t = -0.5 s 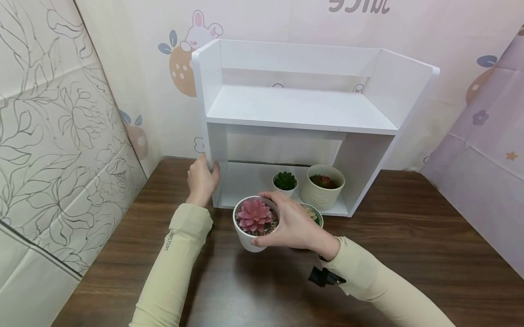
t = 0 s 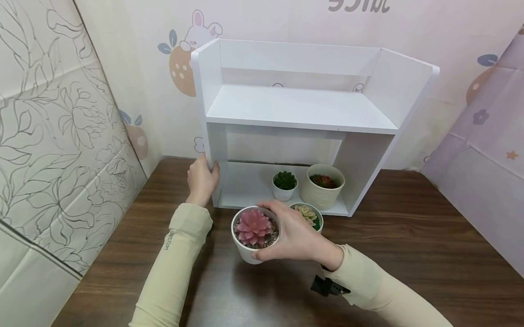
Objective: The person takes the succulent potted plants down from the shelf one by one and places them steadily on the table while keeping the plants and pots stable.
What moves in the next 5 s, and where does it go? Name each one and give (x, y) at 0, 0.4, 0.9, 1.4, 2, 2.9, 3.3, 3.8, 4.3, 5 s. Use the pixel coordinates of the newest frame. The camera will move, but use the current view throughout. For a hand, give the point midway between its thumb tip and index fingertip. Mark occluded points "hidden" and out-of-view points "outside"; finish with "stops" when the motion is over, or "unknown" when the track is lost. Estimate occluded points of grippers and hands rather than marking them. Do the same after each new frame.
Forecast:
pink succulent in white pot: (255, 233) (253, 243) (251, 252) (251, 256) (254, 257) stops
right hand: (262, 231) (260, 239) (258, 249) (257, 254) (261, 254) (262, 256) (265, 253) (271, 240) (283, 217) (291, 199)

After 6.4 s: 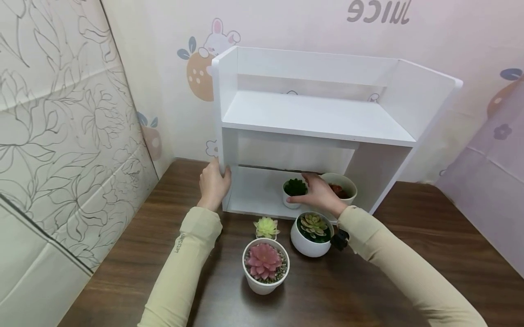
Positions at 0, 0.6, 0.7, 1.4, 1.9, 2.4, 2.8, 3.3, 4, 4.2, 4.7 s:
dark green succulent in small white pot: (295, 193) (294, 193) (294, 193) (294, 192) (293, 192) (293, 188) (292, 187) (292, 188) (299, 195) (301, 197) (308, 206)
right hand: (302, 186) (303, 187) (303, 187) (304, 188) (303, 188) (301, 183) (300, 182) (300, 184) (308, 189) (309, 192) (315, 200)

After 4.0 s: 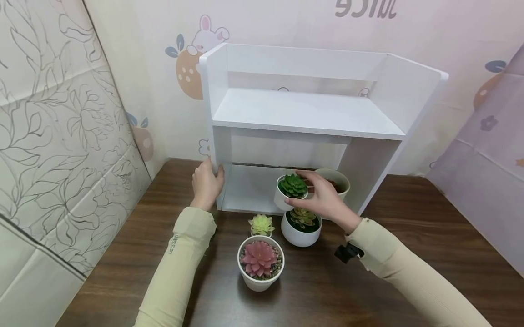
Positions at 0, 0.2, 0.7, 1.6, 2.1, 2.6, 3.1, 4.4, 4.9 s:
dark green succulent in small white pot: (292, 192) (293, 194) (299, 202) (303, 218) (306, 227) (309, 236) (309, 249) (307, 258) (307, 260)
right hand: (300, 186) (302, 188) (307, 196) (310, 215) (313, 226) (317, 235) (316, 248) (313, 257) (314, 259)

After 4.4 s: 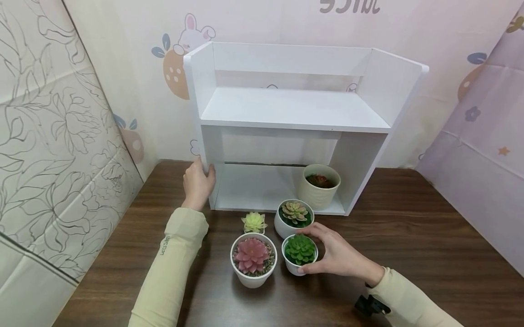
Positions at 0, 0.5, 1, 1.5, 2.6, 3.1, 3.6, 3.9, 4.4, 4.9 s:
right hand: (305, 252) (305, 253) (307, 254) (308, 252) (335, 206) (339, 199) (340, 194) (336, 189) (335, 185) (332, 182)

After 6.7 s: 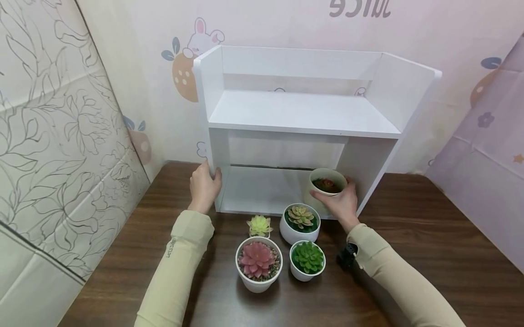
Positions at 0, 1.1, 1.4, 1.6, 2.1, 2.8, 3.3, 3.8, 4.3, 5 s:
red succulent in ribbed cream pot: (327, 191) (333, 194) (335, 197) (337, 199) (341, 206) (345, 216) (345, 224) (345, 230) (346, 234) (349, 236)
right hand: (338, 185) (346, 189) (348, 190) (349, 193) (354, 199) (357, 210) (358, 216) (358, 225) (358, 227) (362, 229)

